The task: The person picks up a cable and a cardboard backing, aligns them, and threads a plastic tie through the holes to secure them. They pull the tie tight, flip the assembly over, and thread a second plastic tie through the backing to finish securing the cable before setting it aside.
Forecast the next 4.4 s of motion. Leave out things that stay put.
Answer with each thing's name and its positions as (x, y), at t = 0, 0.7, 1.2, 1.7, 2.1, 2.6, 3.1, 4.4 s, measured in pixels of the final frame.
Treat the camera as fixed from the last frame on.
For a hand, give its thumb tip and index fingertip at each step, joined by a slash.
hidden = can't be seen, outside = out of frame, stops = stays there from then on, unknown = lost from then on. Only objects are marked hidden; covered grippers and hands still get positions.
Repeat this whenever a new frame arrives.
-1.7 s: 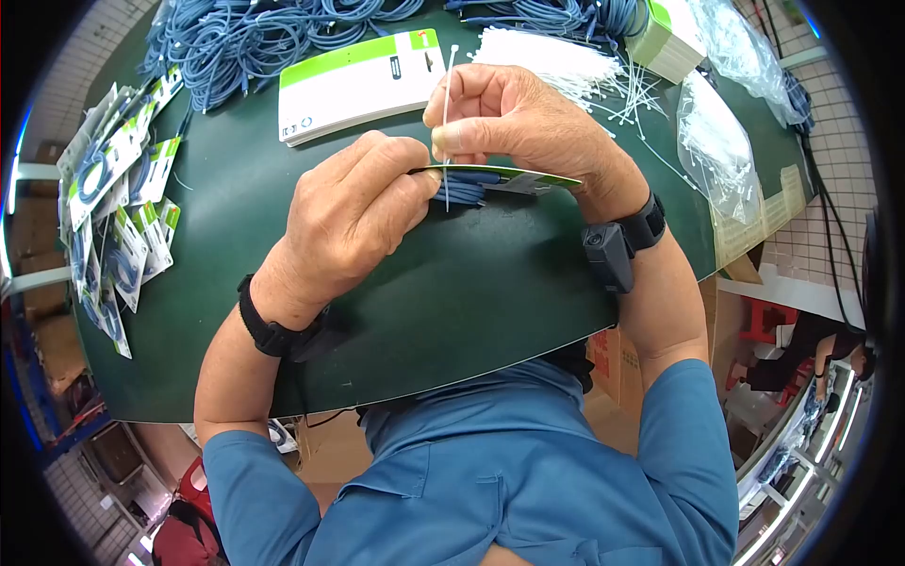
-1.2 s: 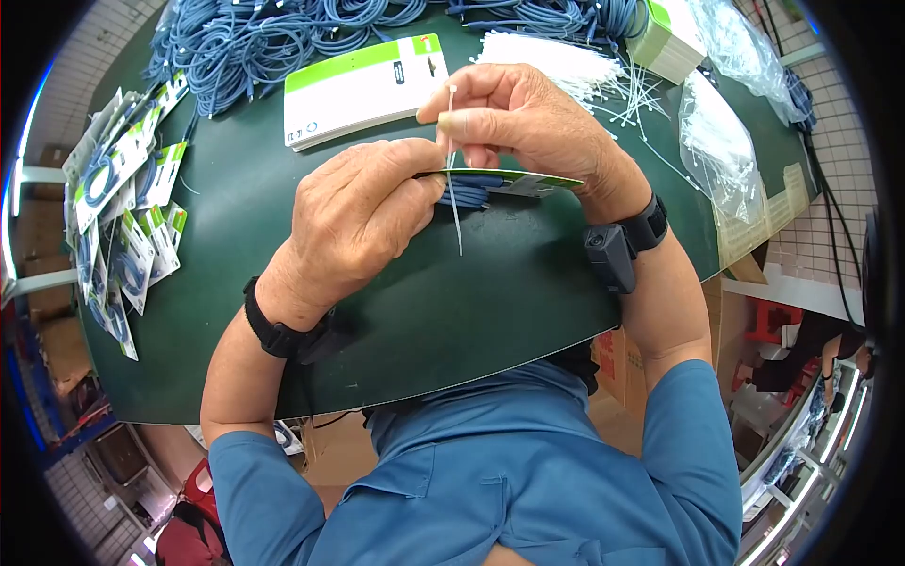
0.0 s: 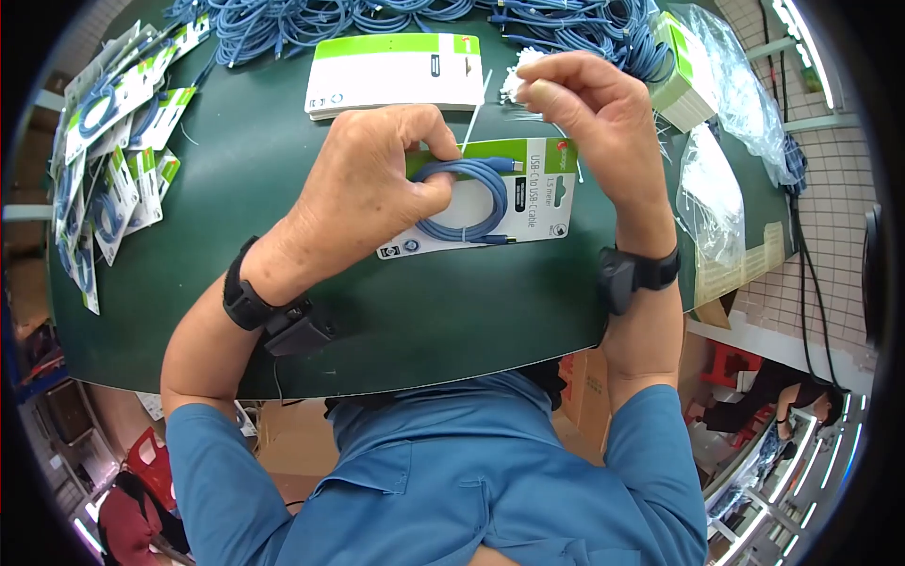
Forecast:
green and white backing card with coiled blue cable: (475, 198) (468, 207) (465, 207) (466, 209) (466, 212) (462, 211) (462, 205) (451, 183)
white plastic zip tie: (472, 125) (455, 138) (454, 133) (458, 131) (460, 129) (465, 135) (477, 190) (458, 161)
left hand: (434, 177)/(440, 156) (424, 179)/(434, 161) (427, 181)/(438, 162) (436, 182)/(436, 165) (434, 187)/(432, 170) (439, 183)/(440, 165) (435, 183)/(450, 168) (416, 157)/(432, 137)
right hand: (528, 94)/(521, 75) (458, 145)/(465, 136) (455, 136)/(467, 137) (457, 133)/(470, 131) (460, 129)/(470, 125) (462, 133)/(445, 120) (487, 191)/(453, 173) (476, 172)/(482, 167)

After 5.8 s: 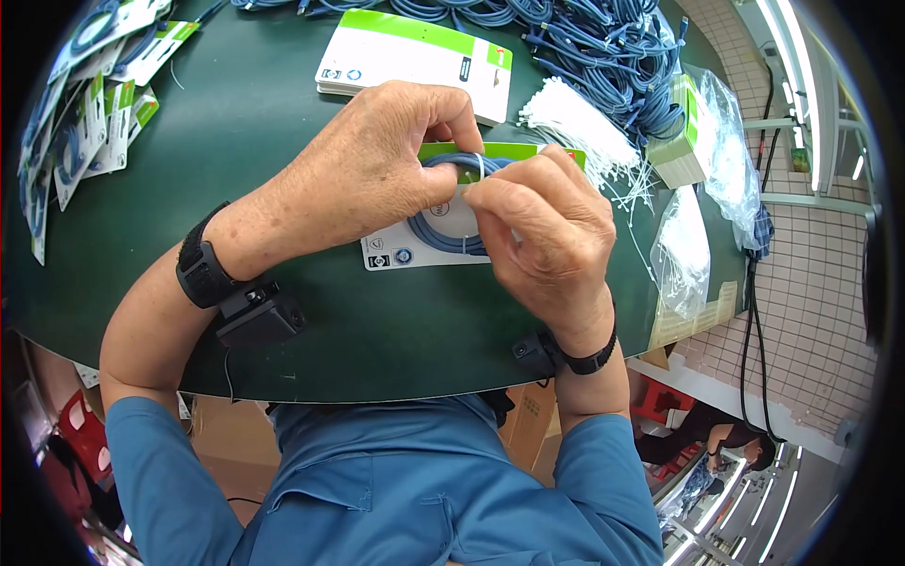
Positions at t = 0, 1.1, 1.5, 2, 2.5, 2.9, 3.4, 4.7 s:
green and white backing card with coiled blue cable: (471, 207) (516, 207) (514, 211) (518, 209) (514, 215) (512, 217) (507, 242) (502, 110)
white plastic zip tie: (481, 167) (485, 165) (487, 170) (482, 168) (482, 171) (478, 170) (490, 202) (440, 81)
left hand: (443, 166)/(457, 150) (455, 164)/(487, 149) (458, 168)/(490, 154) (455, 173)/(486, 160) (455, 175)/(483, 158) (452, 174)/(480, 157) (450, 205)/(490, 191) (467, 109)/(488, 58)
right hand: (490, 193)/(482, 192) (520, 203)/(505, 142) (553, 204)/(517, 137) (569, 186)/(526, 126) (575, 201)/(500, 138) (532, 201)/(509, 153) (480, 175)/(503, 163) (581, 112)/(561, 97)

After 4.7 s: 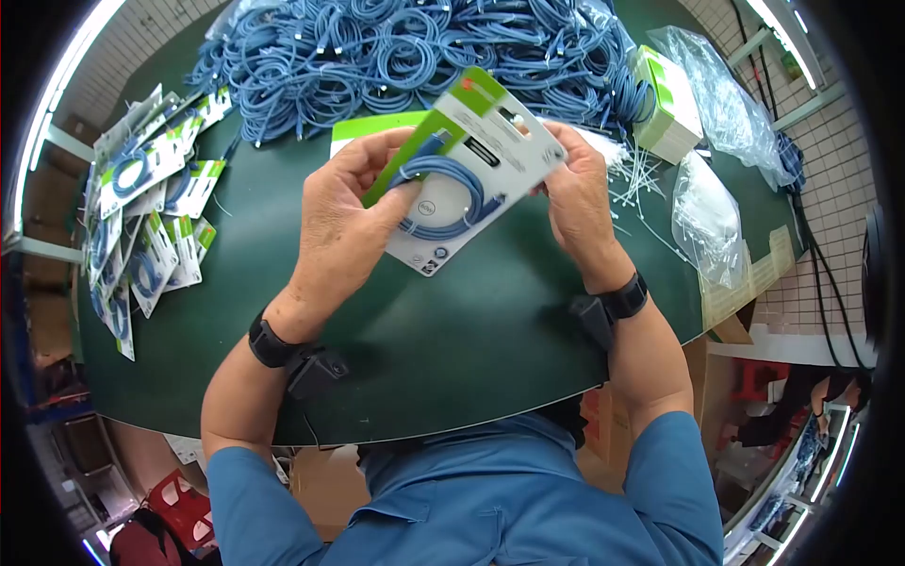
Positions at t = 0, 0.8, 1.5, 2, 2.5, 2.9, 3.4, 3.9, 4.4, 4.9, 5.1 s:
green and white backing card with coiled blue cable: (458, 174) (466, 170) (445, 200) (441, 206) (469, 155) (469, 194) (465, 226) (453, 198) (454, 206) stops
white plastic zip tie: (404, 171) hidden hidden hidden hidden (461, 159) hidden hidden hidden hidden hidden
left hand: (425, 188)/(426, 142) (420, 181)/(422, 157) (445, 196)/(450, 157) (443, 208)/(440, 175) (438, 195)/(406, 134) (428, 202)/(412, 130) (450, 228)/(434, 129) (436, 197)/(437, 173) (445, 199)/(440, 170) (452, 205)/(444, 176) (445, 199)/(441, 176)
right hand: (526, 144)/(510, 138) (497, 179)/(473, 165) (474, 214)/(453, 185) (463, 233)/(445, 196) (499, 176)/(487, 148) (564, 127)/(585, 87) (479, 240)/(478, 196) (472, 221)/(475, 183) (479, 212)/(480, 176) (469, 217)/(450, 189) (456, 226)/(429, 202)

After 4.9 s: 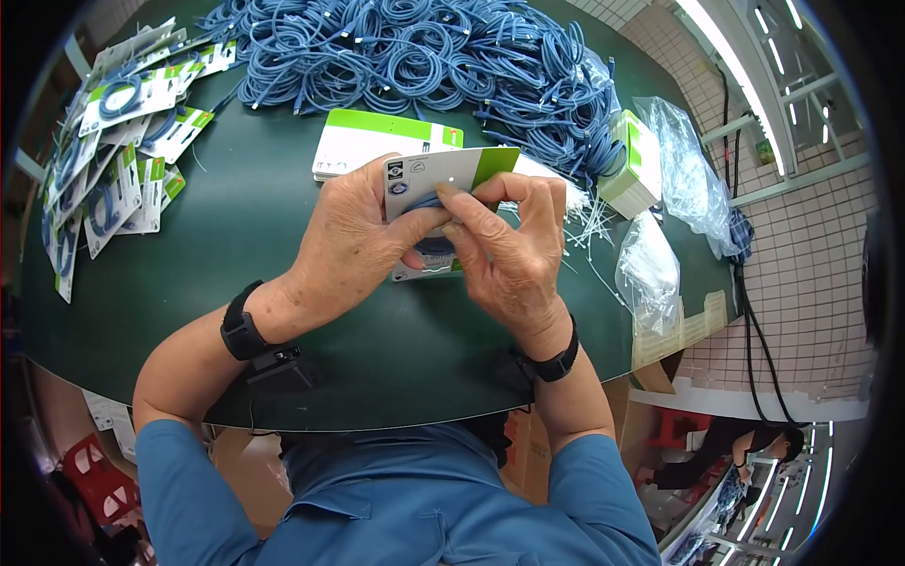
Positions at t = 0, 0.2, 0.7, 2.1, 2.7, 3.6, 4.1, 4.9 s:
green and white backing card with coiled blue cable: (441, 216) (442, 214) (437, 196) (442, 193) (446, 191) (418, 193) (421, 199) (464, 242)
left hand: (443, 209)/(439, 182) (439, 202)/(437, 181) (432, 193)/(434, 169) (433, 205)/(431, 181) (439, 198)/(432, 174) (404, 161)/(399, 143) (412, 173)/(408, 155) (461, 257)/(473, 236)
right hand: (452, 223)/(448, 193) (440, 229)/(427, 200) (402, 291)/(372, 283) (454, 244)/(458, 195) (474, 225)/(481, 209) (513, 203)/(520, 201) (518, 200)/(522, 199) (523, 185)/(527, 179)

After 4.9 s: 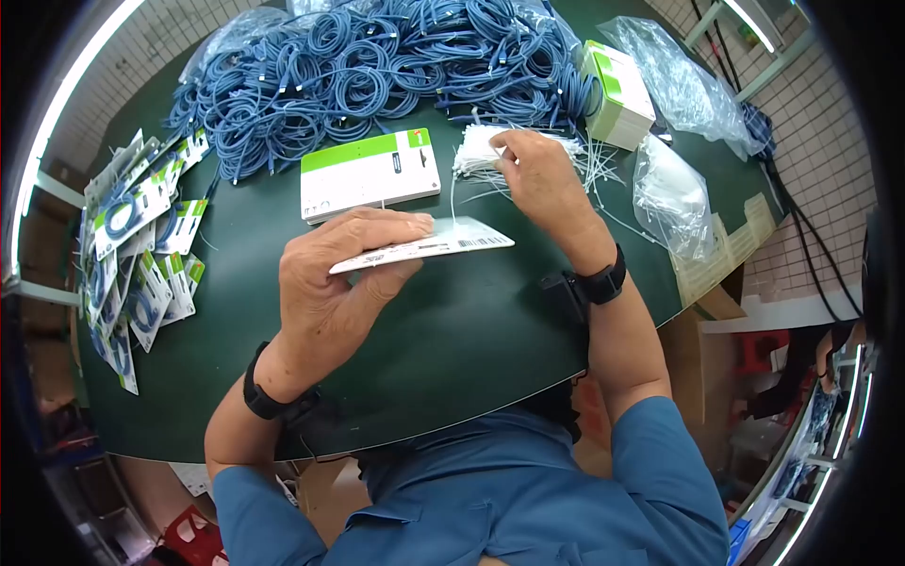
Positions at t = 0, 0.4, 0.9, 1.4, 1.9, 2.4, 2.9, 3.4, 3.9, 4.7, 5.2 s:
green and white backing card with coiled blue cable: (417, 243) (402, 222) (411, 225) (411, 219) (408, 217) (394, 210) (385, 191) (365, 193) (364, 192) (368, 197) (372, 223)
white plastic zip tie: hidden (479, 146) (482, 130) (491, 146) (500, 127) (494, 133) (506, 125) (493, 172) (467, 231) (447, 229) (441, 239)
left hand: (419, 259)/(424, 235) (405, 239)/(405, 209) (411, 241)/(411, 212) (408, 241)/(406, 212) (406, 238)/(401, 211) (400, 234)/(397, 204) (391, 218)/(382, 188) (384, 218)/(366, 197) (391, 230)/(368, 217) (397, 239)/(373, 222) (401, 253)/(387, 237)
right hand: (496, 158)/(499, 150) (491, 162)/(496, 155) (489, 153)/(492, 153) (484, 148)/(480, 135) (493, 134)/(486, 122) (490, 139)/(490, 131) (500, 130)/(500, 131) (485, 170)/(490, 156) (460, 238)/(454, 218) (444, 235)/(439, 219) (436, 251)/(433, 233)

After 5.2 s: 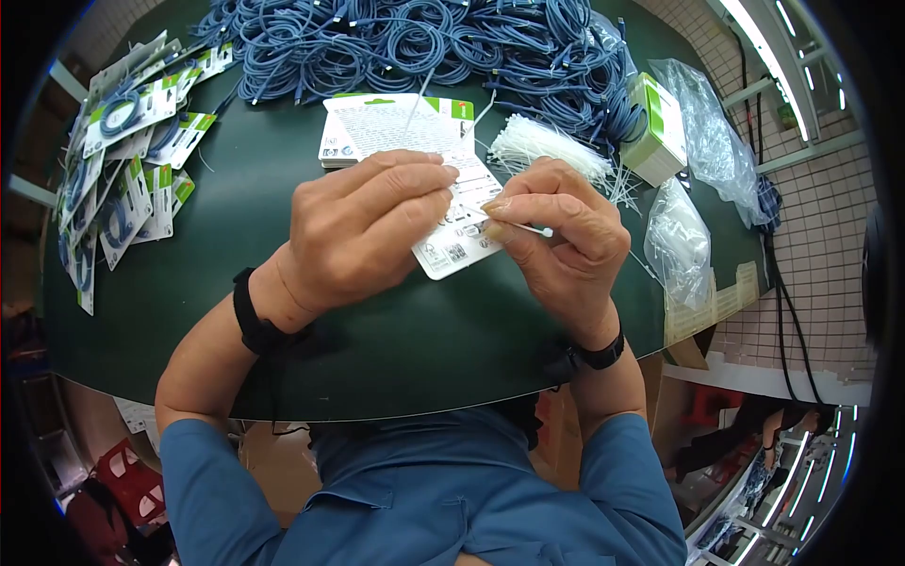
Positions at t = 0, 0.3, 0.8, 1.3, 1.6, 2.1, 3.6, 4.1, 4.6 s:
green and white backing card with coiled blue cable: (421, 181) (429, 224) (440, 209) (427, 223) (423, 234) (423, 272) (415, 311) (416, 218) (456, 184)
white plastic zip tie: hidden hidden hidden hidden hidden hidden (456, 324) (458, 235) hidden
white plastic zip tie: (495, 219) (520, 233) (462, 111) (433, 177) (437, 193) hidden hidden (432, 184) (421, 100)
left hand: (441, 222)/(438, 201) (454, 247)/(472, 226) (439, 185)/(447, 166) (414, 157)/(432, 156) (412, 158)/(433, 169) (435, 206)/(443, 221) (448, 242)/(454, 250) (416, 157)/(437, 152) (422, 174)/(438, 144)
right hand: (482, 231)/(491, 211) (501, 244)/(508, 226) (559, 194)/(583, 155) (457, 221)/(452, 198) (455, 229)/(438, 212) (455, 261)/(443, 244) (442, 303)/(449, 286) (471, 221)/(489, 205) (469, 189)/(477, 185)

